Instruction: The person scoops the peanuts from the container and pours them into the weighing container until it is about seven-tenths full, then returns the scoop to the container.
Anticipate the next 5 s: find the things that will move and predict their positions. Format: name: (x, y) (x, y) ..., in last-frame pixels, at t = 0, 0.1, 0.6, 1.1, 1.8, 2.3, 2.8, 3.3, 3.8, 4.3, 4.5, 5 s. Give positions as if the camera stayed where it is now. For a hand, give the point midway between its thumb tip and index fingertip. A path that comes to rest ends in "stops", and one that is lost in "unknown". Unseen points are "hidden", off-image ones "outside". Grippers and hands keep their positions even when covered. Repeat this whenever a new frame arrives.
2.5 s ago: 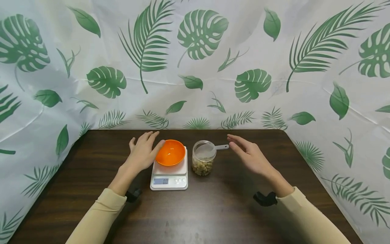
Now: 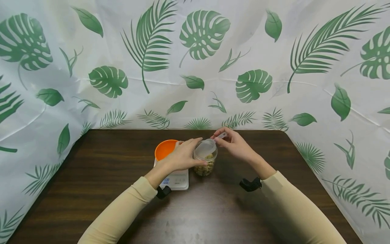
translucent plastic scoop: (208, 146) (209, 146) (208, 146) (210, 144) (214, 140) (212, 140) (209, 142) (206, 147) (205, 148) stops
right hand: (221, 138) (221, 139) (221, 140) (224, 137) (225, 131) (220, 132) (214, 137) (210, 144) (211, 143) (209, 143) (209, 144) (208, 141)

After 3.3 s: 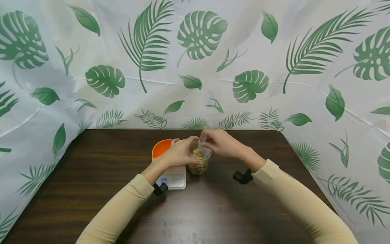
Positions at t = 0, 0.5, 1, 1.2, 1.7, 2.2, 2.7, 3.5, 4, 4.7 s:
right hand: (207, 144) (208, 142) (206, 143) (206, 144) (205, 141) (208, 141) (207, 140) (211, 139) (208, 143) (217, 139)

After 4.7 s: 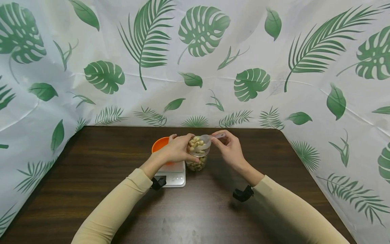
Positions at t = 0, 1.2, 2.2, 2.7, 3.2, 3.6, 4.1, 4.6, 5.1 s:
translucent plastic scoop: (204, 142) (207, 140) (211, 139) (214, 140) (216, 140) (216, 140) (215, 139) (210, 137) (201, 137)
scoopful of peanuts: (196, 142) (199, 140) (202, 139) (205, 139) (207, 140) (207, 140) (206, 137) (200, 137) (192, 137)
left hand: (205, 149) (206, 146) (207, 145) (207, 146) (206, 148) (205, 147) (195, 143) (185, 145) (177, 147)
right hand: (218, 137) (224, 135) (230, 136) (233, 137) (234, 138) (235, 138) (235, 135) (228, 133) (220, 132)

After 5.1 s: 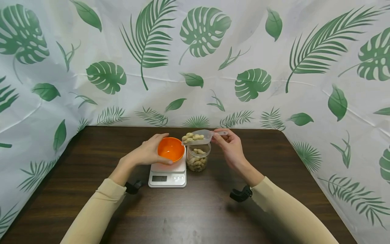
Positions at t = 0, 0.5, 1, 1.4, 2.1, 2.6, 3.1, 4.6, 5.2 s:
translucent plastic scoop: (202, 137) (194, 138) (194, 138) (196, 137) (208, 135) (209, 136) (206, 140) (200, 145) (200, 145)
scoopful of peanuts: (193, 138) (184, 140) (172, 150) (171, 154) (171, 154) (171, 154) hidden hidden hidden
left hand: (178, 147) (175, 149) (175, 149) (175, 149) (177, 148) (187, 144) (198, 146) (206, 147) (205, 148)
right hand: (220, 132) (211, 133) (210, 133) (213, 132) (227, 130) (225, 129) (216, 132) (205, 141) (206, 141)

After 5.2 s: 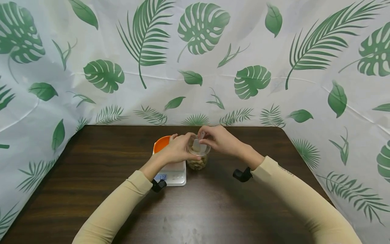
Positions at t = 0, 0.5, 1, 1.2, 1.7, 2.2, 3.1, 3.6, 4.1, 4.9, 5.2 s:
translucent plastic scoop: (199, 144) (198, 144) (198, 144) (199, 142) (199, 142) (198, 144) (202, 141) (204, 141) (206, 141) (208, 139) (209, 139)
scoopful of peanuts: hidden hidden hidden hidden hidden (192, 147) (195, 144) (196, 142) (197, 142) (200, 140) (200, 140)
right hand: (205, 140) (204, 141) (204, 144) (205, 140) (207, 138) (203, 142) (217, 136) (220, 136) (222, 137) (227, 137) (228, 137)

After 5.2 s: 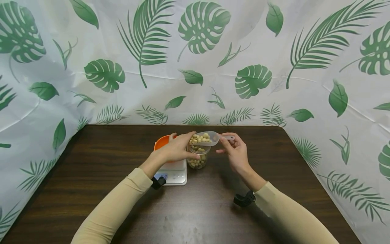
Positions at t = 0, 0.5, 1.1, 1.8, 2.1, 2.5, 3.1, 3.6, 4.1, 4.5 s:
translucent plastic scoop: (210, 138) (210, 138) (211, 135) (205, 133) (200, 134) (197, 134) (192, 135) (192, 134) (192, 133) (196, 130)
scoopful of peanuts: (200, 139) (201, 139) (202, 135) (196, 135) (192, 135) (189, 136) (183, 138) (180, 140) (171, 150) (171, 150)
left hand: (205, 143) (205, 143) (200, 141) (189, 142) (184, 143) (181, 145) stops
right hand: (228, 137) (229, 137) (231, 132) (224, 130) (220, 130) (215, 129) (209, 130) (207, 128) (208, 127) (213, 126)

